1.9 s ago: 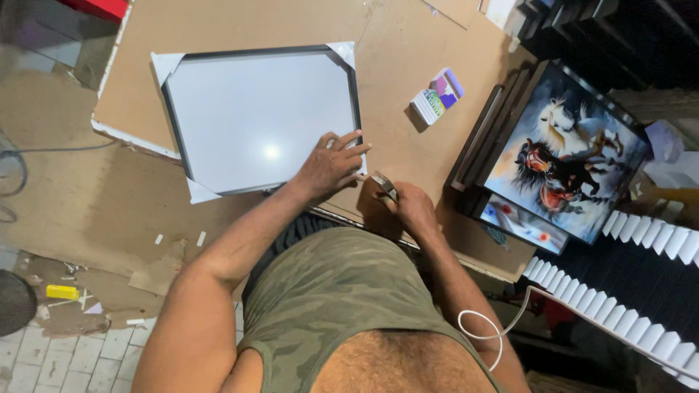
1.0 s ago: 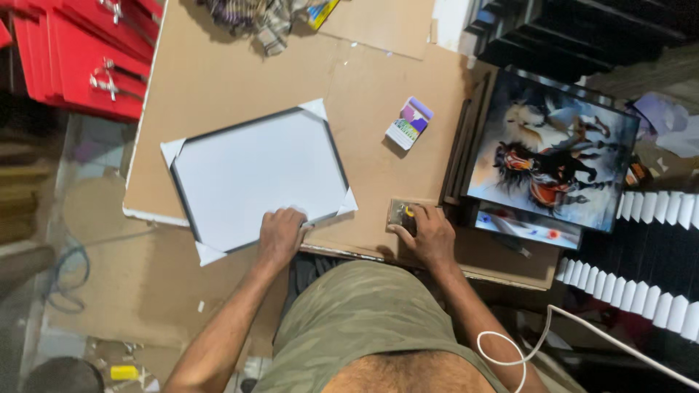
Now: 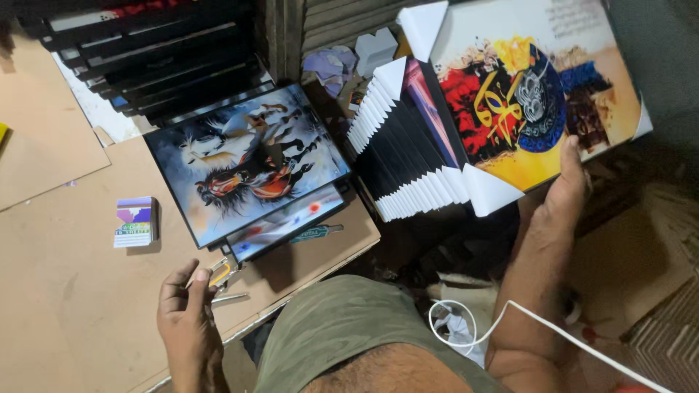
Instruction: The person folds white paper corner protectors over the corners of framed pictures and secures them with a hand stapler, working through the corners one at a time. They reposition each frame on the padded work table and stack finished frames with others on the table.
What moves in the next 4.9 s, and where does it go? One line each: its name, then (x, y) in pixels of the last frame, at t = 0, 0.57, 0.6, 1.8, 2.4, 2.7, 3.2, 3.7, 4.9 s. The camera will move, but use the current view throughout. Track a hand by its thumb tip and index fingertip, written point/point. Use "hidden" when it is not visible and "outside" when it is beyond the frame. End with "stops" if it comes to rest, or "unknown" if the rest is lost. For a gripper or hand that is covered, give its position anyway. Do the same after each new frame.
framed calligraphy picture: (524, 96) (512, 96) (512, 95) (561, 96) (561, 92) (555, 96) (519, 105) (429, 142) hidden
framed horse picture: (247, 164) (247, 164) (247, 164) (247, 164) (247, 164) (247, 164) (253, 157) (171, 202) outside
left hand: (200, 274)/(193, 263) (218, 266)/(213, 262) (220, 266)/(215, 261) (249, 268)/(244, 263) (255, 266)/(251, 262) (247, 251)/(227, 250) (212, 217)/(213, 230) outside outside
right hand: (575, 138)/(552, 122) (546, 126)/(534, 120) (546, 126)/(535, 120) (474, 190)/(536, 163) (475, 180)/(531, 154) (468, 184)/(531, 156) (463, 199)/(521, 185) (316, 250)/(346, 215) (1, 275)/(11, 273)

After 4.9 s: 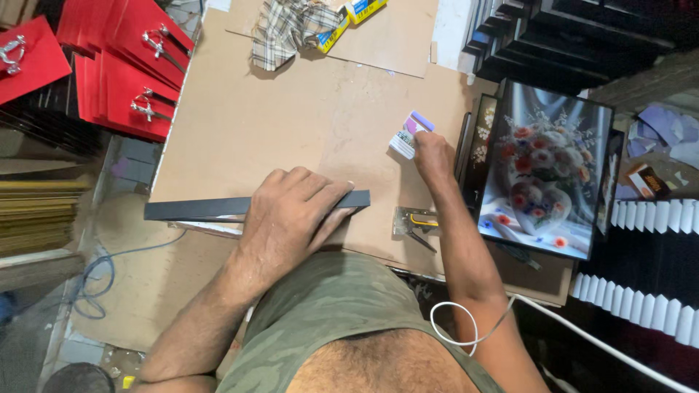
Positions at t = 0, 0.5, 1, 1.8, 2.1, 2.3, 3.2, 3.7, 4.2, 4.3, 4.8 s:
framed horse picture: (257, 210) (265, 200) (271, 199) (251, 211) (237, 225) (256, 241) (260, 214) (264, 198) (270, 201) (268, 201) (261, 204)
metal and yellow hand stapler: (417, 224) (417, 224) (417, 224) (417, 224) (417, 224) (403, 209) (391, 222) (385, 230) (362, 228) (362, 227) (390, 225)
white paper corner protector: (413, 133) (381, 187) (379, 193) (323, 203) (318, 220) (327, 233) (319, 229) (322, 222) (323, 222) (324, 222) (330, 224)
left hand: (347, 214)/(346, 184) (363, 208)/(359, 169) (349, 195)/(353, 182) (321, 217)/(320, 192) (314, 230)/(315, 209) (325, 246)/(322, 225) (321, 241)/(316, 234) (328, 229)/(323, 220) (330, 231)/(326, 222) (330, 233)/(326, 223) (259, 279)/(263, 271)
right hand: (416, 133)/(417, 135) (388, 202)/(402, 190) (367, 203)/(379, 192) (322, 184)/(315, 195) (313, 193)/(323, 198) (357, 207)/(362, 191) (371, 232)/(377, 226) (359, 239)/(369, 234) (337, 236)/(344, 229) (338, 237)/(347, 231) (351, 163)/(367, 149)

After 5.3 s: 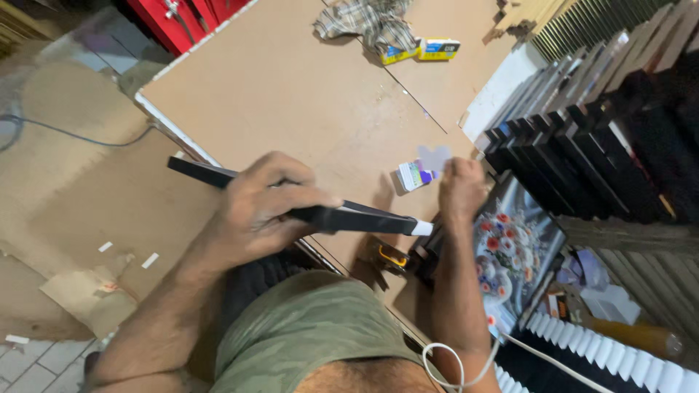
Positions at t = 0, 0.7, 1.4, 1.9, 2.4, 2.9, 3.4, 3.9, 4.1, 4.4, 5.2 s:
framed horse picture: (300, 207) (293, 146) (340, 200) (321, 180) (299, 176) (296, 177) (310, 175) (332, 174) (334, 161) (324, 153) (355, 202)
metal and yellow hand stapler: (387, 259) (387, 259) (387, 259) (394, 259) (378, 253) (374, 249) (396, 258) stops
white paper corner protector: (423, 228) hidden hidden (395, 148) (369, 140) (368, 140) (381, 137) hidden hidden hidden hidden
white paper corner protector: (435, 160) (398, 151) (405, 229) (390, 225) (369, 227) (367, 226) (388, 222) (446, 206) (440, 202) hidden hidden
white paper corner protector: hidden hidden hidden hidden hidden hidden (435, 173) (453, 154) (475, 166) (406, 166) (413, 232)
left hand: (319, 230)/(330, 194) (387, 158)/(370, 109) (399, 241)/(421, 201) (387, 239)/(390, 224) (368, 240)/(370, 228) (362, 241)/(371, 223) (233, 230)/(245, 219) (348, 191)/(352, 152) (386, 187)/(402, 132) (385, 169)/(401, 121) (412, 246)/(437, 206)
right hand: (447, 155)/(451, 158) (412, 168)/(425, 155) (404, 198)/(398, 216) (386, 268)/(403, 247) (374, 252)/(386, 258) (368, 244)/(381, 252) (409, 183)/(431, 177) (463, 162)/(464, 165) (476, 186)/(487, 180) (415, 186)/(435, 170) (411, 209)/(401, 218)

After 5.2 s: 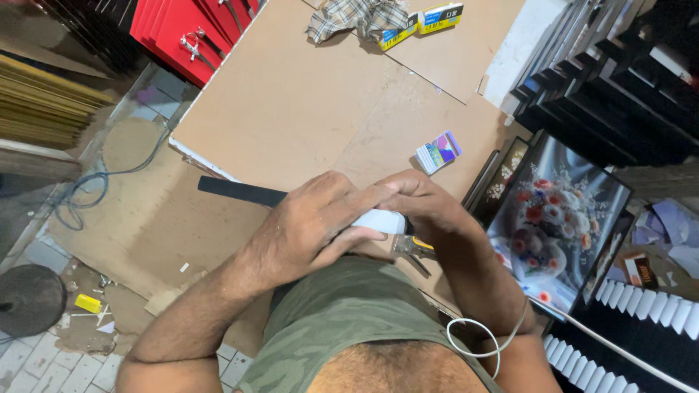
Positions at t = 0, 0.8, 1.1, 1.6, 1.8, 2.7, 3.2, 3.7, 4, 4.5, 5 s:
framed horse picture: (300, 205) (316, 164) (312, 164) (311, 166) (312, 163) (258, 163) (234, 142) (243, 154) (267, 168) (292, 138) (287, 142)
metal and yellow hand stapler: (415, 249) (410, 242) (392, 231) (388, 232) (405, 232) (330, 205) (330, 205) (330, 205) (378, 222) (414, 234) (388, 232)
white paper corner protector: hidden (262, 115) (257, 125) (257, 117) (256, 114) (148, 130) (144, 118) (161, 123) (188, 126) (202, 157) (225, 180)
white paper corner protector: hidden (350, 97) (351, 108) (346, 100) (344, 97) hidden hidden hidden hidden (246, 81) (236, 91)
white paper corner protector: (380, 222) (380, 213) (376, 218) (376, 217) (374, 216) (360, 197) hidden hidden hidden (372, 102) (361, 108)
white paper corner protector: hidden hidden hidden hidden hidden (426, 99) (332, 146) (345, 189) (348, 223) (360, 191) (356, 195)
left hand: (369, 237)/(382, 195) (386, 226)/(383, 216) (380, 230)/(379, 218) (380, 230)/(377, 218) (344, 239)/(342, 214) (305, 175)/(304, 134) (310, 149)/(295, 98) (321, 209)/(311, 173) (331, 236)/(352, 189) (360, 207)/(358, 190) (355, 208)/(355, 194)
right hand: (384, 197)/(379, 208) (409, 254)/(418, 247) (383, 237)/(402, 240) (379, 234)/(396, 239) (392, 235)/(414, 234) (450, 116)/(451, 112) (361, 165)/(369, 148) (358, 196)/(372, 187) (366, 203)/(360, 215) (395, 235)/(415, 216) (375, 227)/(387, 230)

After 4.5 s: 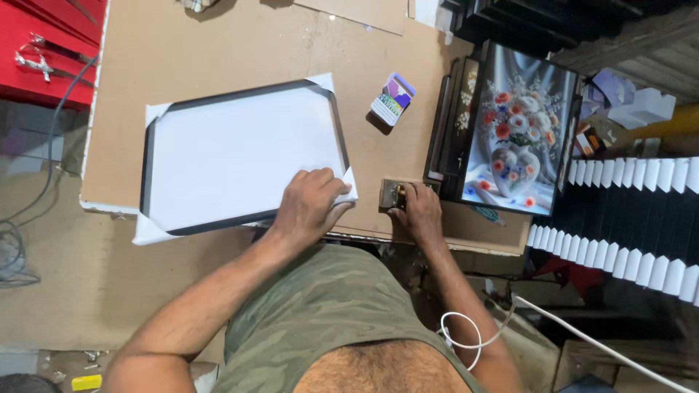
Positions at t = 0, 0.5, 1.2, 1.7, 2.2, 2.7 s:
framed horse picture: (246, 158) (236, 157) (238, 156) (332, 156) (676, 178) outside
metal and yellow hand stapler: (402, 195) (372, 200) (358, 200) (416, 196) stops
white paper corner protector: (150, 230) (184, 229) (184, 229) hidden hidden hidden
white paper corner protector: (155, 112) (140, 118) (141, 117) hidden hidden hidden
white paper corner protector: (322, 82) (301, 84) (302, 83) hidden hidden hidden
white paper corner protector: (347, 188) (334, 183) (334, 182) hidden hidden hidden
left hand: (354, 204)/(346, 187) (338, 197)/(333, 183) (337, 200)/(335, 177) (303, 188)/(290, 180) (541, 191)/(542, 172) (490, 190)/(485, 185)
right hand: (387, 206)/(401, 180) (363, 205)/(375, 203) (348, 205)/(361, 195) (397, 204)/(417, 177) outside outside

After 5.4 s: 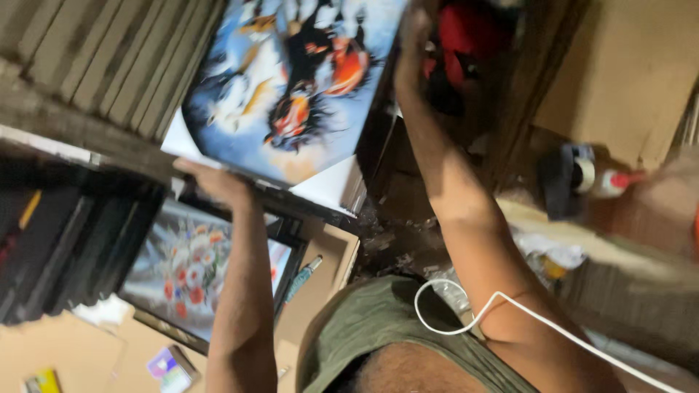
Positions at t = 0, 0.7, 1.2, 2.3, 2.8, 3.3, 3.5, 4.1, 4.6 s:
framed horse picture: (295, 87) (315, 56) (315, 56) hidden hidden hidden hidden hidden hidden
framed picture of flowers in a white heart vase: (202, 267) (211, 268) outside outside outside outside outside outside outside
left hand: (157, 139)/(195, 124) (227, 349)/(231, 351) outside outside outside outside outside outside outside

